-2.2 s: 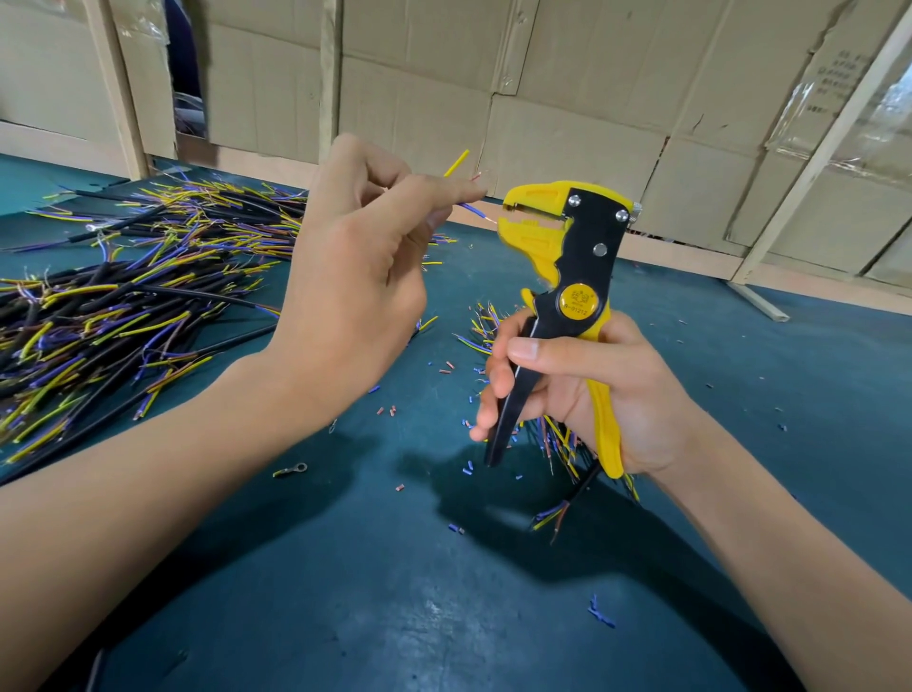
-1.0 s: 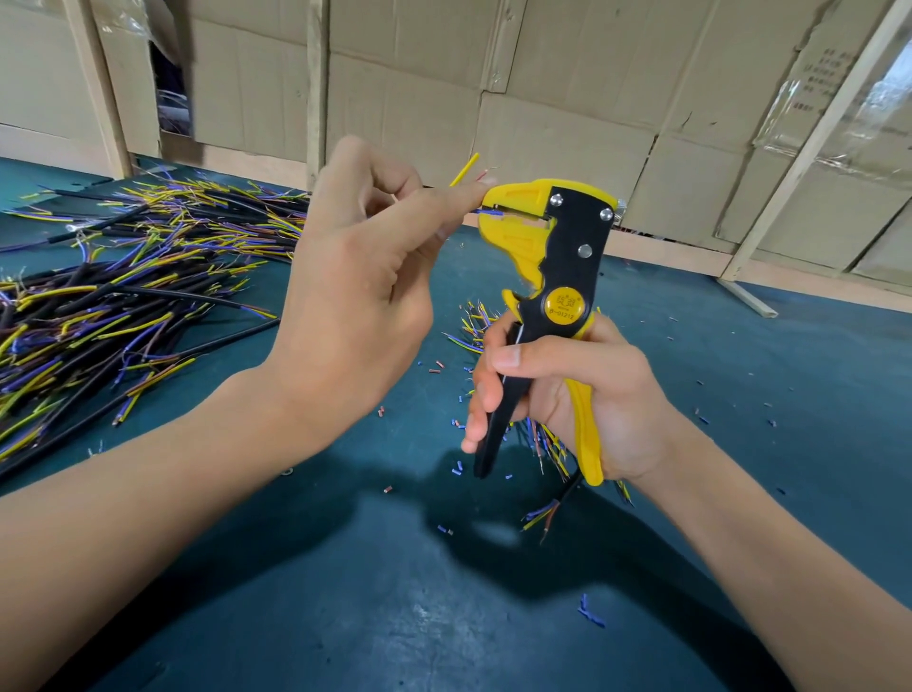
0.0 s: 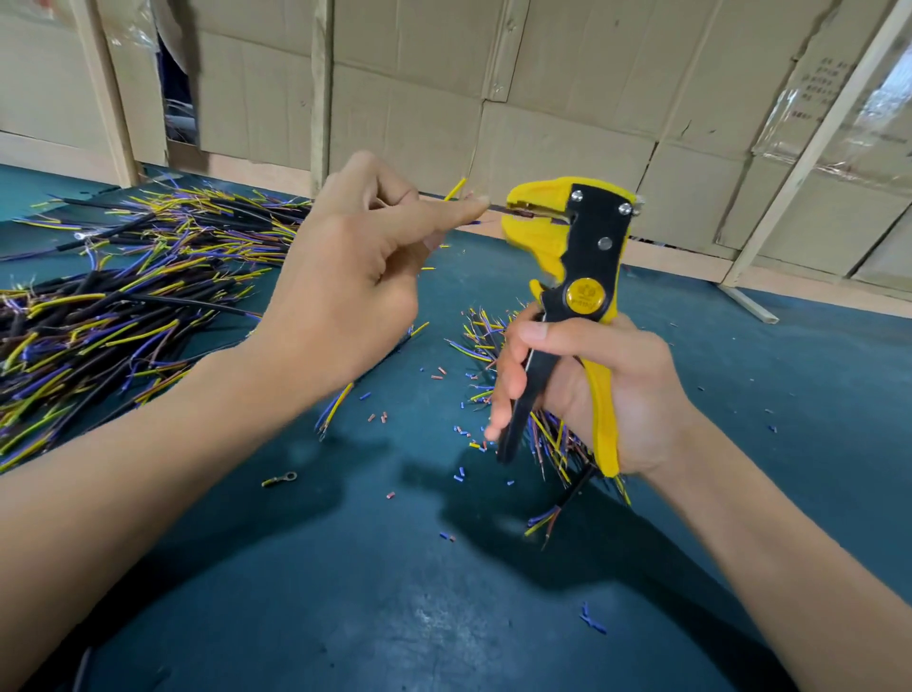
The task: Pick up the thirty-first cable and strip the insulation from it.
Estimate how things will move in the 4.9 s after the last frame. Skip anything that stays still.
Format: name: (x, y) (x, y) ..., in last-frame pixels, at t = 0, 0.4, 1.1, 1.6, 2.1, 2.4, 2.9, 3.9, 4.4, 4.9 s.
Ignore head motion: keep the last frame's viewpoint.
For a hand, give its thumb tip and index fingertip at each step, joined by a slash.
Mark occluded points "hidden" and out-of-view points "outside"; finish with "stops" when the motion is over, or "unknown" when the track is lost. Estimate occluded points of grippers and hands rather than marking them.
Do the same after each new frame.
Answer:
yellow and black wire stripper: (583, 295) (590, 288) (577, 295) (582, 297) (581, 309) (579, 314) (583, 309) (537, 301) (537, 300) (597, 293)
short black three-core cable: (450, 195) (421, 218) (390, 282) (444, 222) (439, 223) (436, 227) (432, 222) (420, 320) (433, 319) (527, 320)
left hand: (423, 234)/(472, 185) (454, 214)/(467, 195) (439, 190)/(441, 188) (457, 231)/(479, 245) (455, 242)/(464, 261) (464, 242)/(470, 272) (456, 239)/(465, 270) (427, 201)/(445, 185) (426, 209)/(434, 187) (392, 273)/(389, 240)
right hand: (514, 340)/(514, 367) (520, 334)/(516, 352) (503, 344)/(503, 357) (511, 351)/(504, 363) (521, 369)/(515, 382) (521, 380)/(524, 390) (527, 376)/(540, 397) (458, 349)/(471, 357) (447, 366)/(464, 354) (549, 366)/(547, 345)

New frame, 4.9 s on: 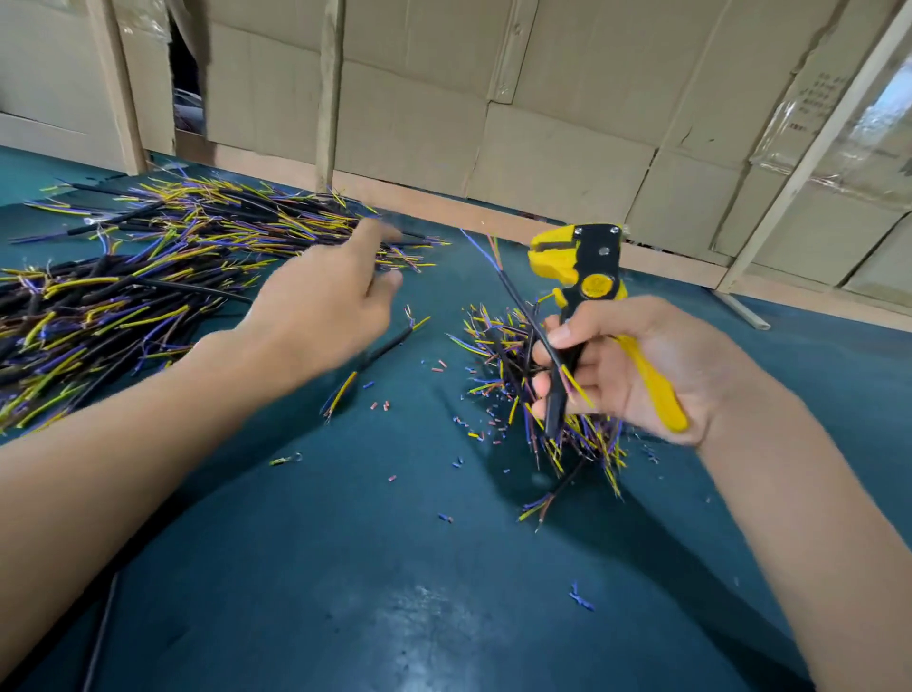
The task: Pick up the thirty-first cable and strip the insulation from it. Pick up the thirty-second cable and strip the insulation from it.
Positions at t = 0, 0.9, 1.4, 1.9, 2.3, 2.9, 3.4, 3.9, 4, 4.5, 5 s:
yellow and black wire stripper: (594, 290) (622, 314) (636, 303) (666, 249) (640, 250) (594, 280) (601, 279) (588, 282) (584, 285) (564, 298) (582, 288)
short black three-core cable: (527, 314) (531, 345) (531, 345) (531, 345) hidden hidden hidden hidden hidden hidden hidden
short black three-core cable: hidden hidden (420, 266) (470, 289) (477, 292) (466, 311) (469, 313) (475, 325) (474, 326) (459, 314) (428, 327)
left hand: (397, 266)/(395, 234) (291, 295)/(303, 270) (389, 275)/(419, 257) (445, 290)/(468, 268) (447, 294)/(486, 277) (458, 315)/(474, 291) (458, 321)/(476, 301) (464, 327)/(464, 326) (468, 327)/(461, 333) (449, 285)/(439, 304) (470, 327)/(479, 316)
right hand: (547, 358)/(545, 339) (577, 352)/(590, 370) (589, 322)/(596, 350) (586, 268)/(592, 279) (544, 297)/(552, 281) (510, 312)/(521, 303) (513, 310)/(525, 298) (505, 320)/(520, 303) (503, 323)/(519, 304) (488, 331)/(500, 311) (500, 322)/(516, 301)

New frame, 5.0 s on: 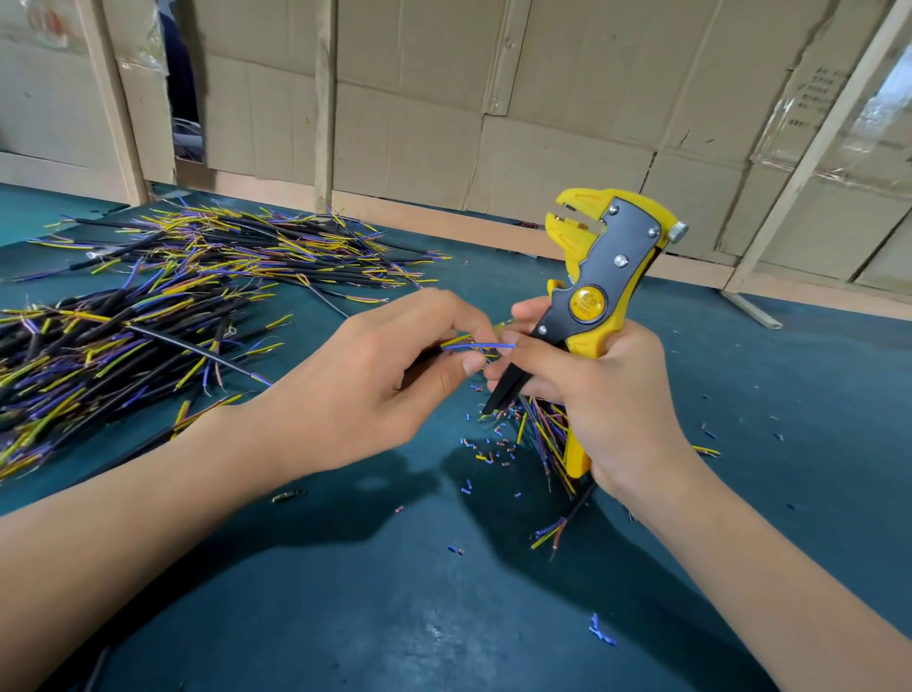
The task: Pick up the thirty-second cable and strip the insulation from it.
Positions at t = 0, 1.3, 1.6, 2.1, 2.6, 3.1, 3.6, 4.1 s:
yellow and black wire stripper: (587, 304) (614, 293) (613, 294) (595, 301) (558, 324) (561, 334) (514, 370) (512, 368)
short black three-core cable: (430, 351) (492, 314) (498, 323) (480, 310) (457, 328) (365, 385) (367, 378) (400, 254)
left hand: (473, 350)/(483, 337) (475, 320)/(483, 331) (489, 330)/(466, 355) (467, 286)/(441, 333) (461, 284)/(441, 330) (430, 257)/(441, 263) (402, 220)/(408, 239) (427, 233)/(426, 248)
right hand: (504, 341)/(520, 320) (516, 324)/(525, 307) (516, 327)/(526, 308) (497, 332)/(513, 308) (470, 363)/(484, 333) (483, 347)/(476, 363) (448, 376)/(429, 396) (443, 381)/(428, 399)

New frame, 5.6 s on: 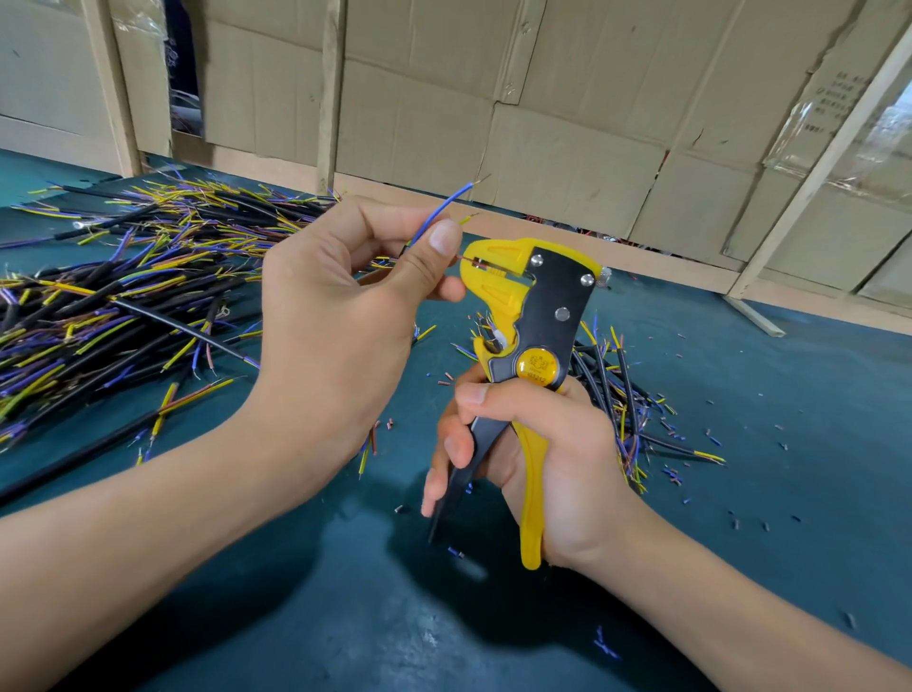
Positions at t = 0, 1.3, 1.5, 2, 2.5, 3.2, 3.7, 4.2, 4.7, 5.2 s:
yellow and black wire stripper: (537, 367) (562, 341) (559, 344) (576, 331) (624, 301) (570, 333) (575, 333) (578, 330) (572, 341) (568, 345)
short black three-core cable: (405, 254) (392, 274) (415, 281) (378, 314) (456, 275) (356, 243) (330, 236) (363, 254) (373, 268) (372, 266)
left hand: (449, 225)/(445, 235) (463, 231)/(455, 266) (483, 238)/(450, 315) (434, 250)/(421, 295) (443, 291)/(474, 326) (413, 192)/(437, 153) (383, 160)/(398, 141) (438, 211)/(440, 202) (452, 227)/(452, 232) (452, 226)/(455, 231)
right hand: (455, 399)/(469, 425) (486, 391)/(498, 418) (487, 391)/(498, 421) (484, 378)/(491, 395) (531, 312)/(498, 320) (495, 392)/(471, 397) (499, 394)/(478, 395) (501, 391)/(481, 391) (496, 385)/(491, 400) (492, 394)/(491, 410)

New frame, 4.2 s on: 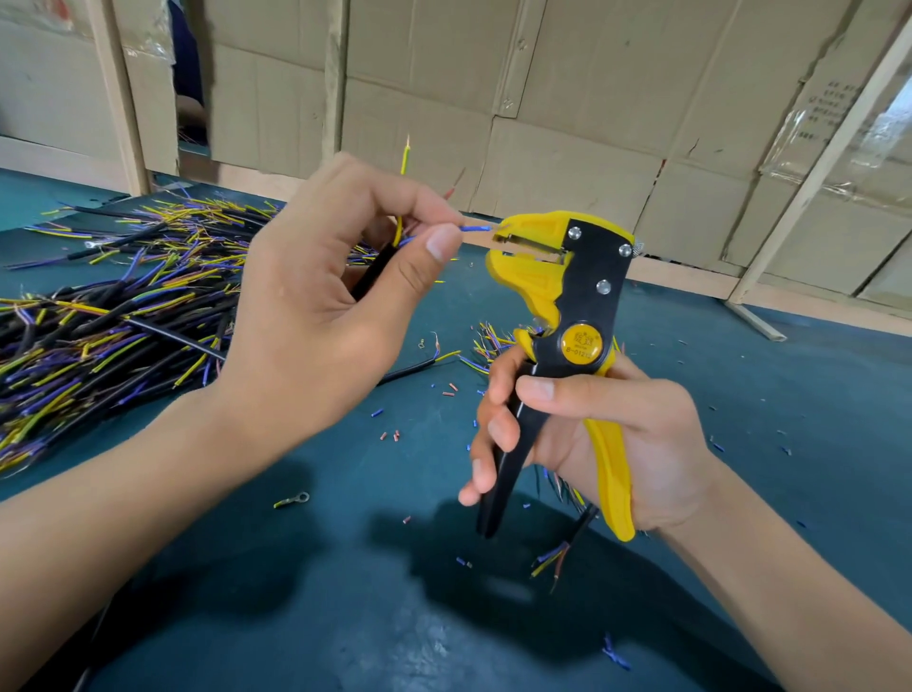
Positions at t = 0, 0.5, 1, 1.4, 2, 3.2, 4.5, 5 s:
yellow and black wire stripper: (580, 344) (575, 354) (570, 358) (579, 358) (591, 341) (623, 305) (595, 318) (698, 285)
short black three-core cable: (370, 274) (380, 286) (379, 285) (378, 286) (376, 279) (435, 337) (467, 296) (607, 322)
left hand: (442, 232)/(445, 223) (456, 247)/(456, 251) (456, 245)/(459, 250) (454, 246)/(453, 256) (451, 253)/(456, 255) (485, 324)/(528, 275) (493, 309)/(476, 352) (332, 318)/(291, 301)
right hand: (506, 404)/(487, 404) (501, 398)/(496, 412) (498, 407)/(496, 422) (506, 411)/(513, 428) (529, 405)/(554, 426) (526, 329)/(520, 342) (503, 365)/(502, 352) (631, 352)/(640, 340)

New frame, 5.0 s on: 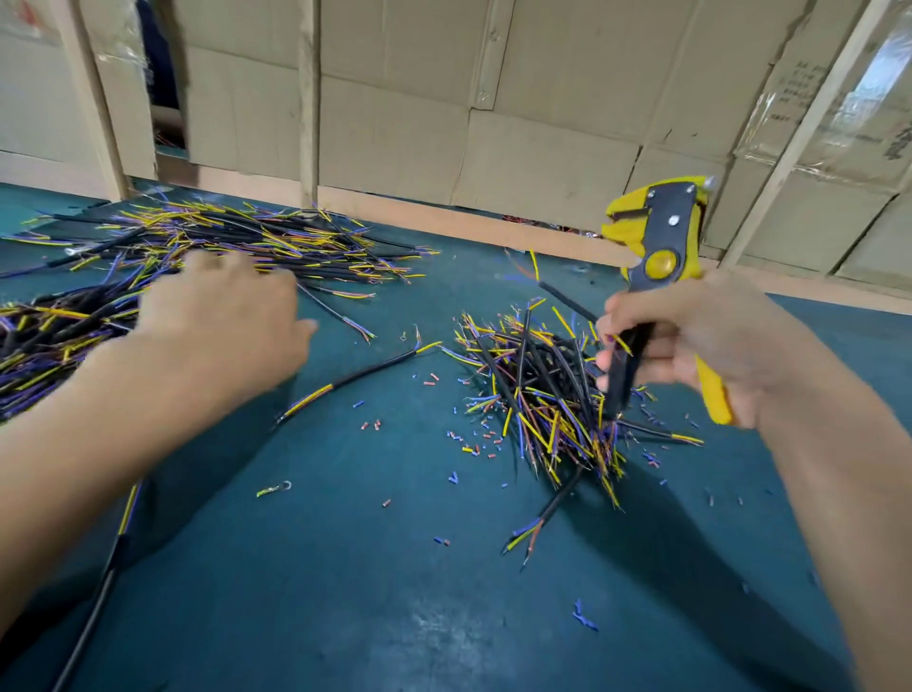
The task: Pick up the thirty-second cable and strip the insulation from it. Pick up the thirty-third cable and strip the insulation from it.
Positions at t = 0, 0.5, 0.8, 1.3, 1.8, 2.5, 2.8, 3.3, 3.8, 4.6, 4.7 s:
yellow and black wire stripper: (660, 267) (606, 323) (641, 291) (630, 266) (550, 300) (543, 307) (530, 313) (587, 282) (525, 315) (550, 303) (544, 304)
short black three-core cable: (577, 307) (555, 356) (555, 356) hidden hidden hidden hidden hidden hidden hidden hidden
short black three-core cable: hidden hidden hidden (350, 253) (477, 371) (486, 388) (464, 384) (457, 382) (424, 317) (401, 251) (405, 247)
left hand: (311, 314)/(270, 299) (274, 340)/(268, 309) (291, 280)/(283, 249) (369, 304)/(359, 283) (429, 370)/(417, 383) (410, 343)/(430, 311) (446, 294)/(448, 323) (461, 315)/(482, 267) (388, 245)/(388, 219) (430, 276)/(428, 309) (436, 280)/(441, 308)
right hand: (600, 334)/(608, 322) (562, 375)/(584, 384) (584, 329)/(602, 343) (557, 286)/(564, 303) (484, 324)/(478, 334) (468, 365)/(470, 343) (455, 374)/(458, 357) (489, 313)/(501, 307) (448, 380)/(451, 367) (465, 358)/(472, 343) (457, 363)/(467, 348)

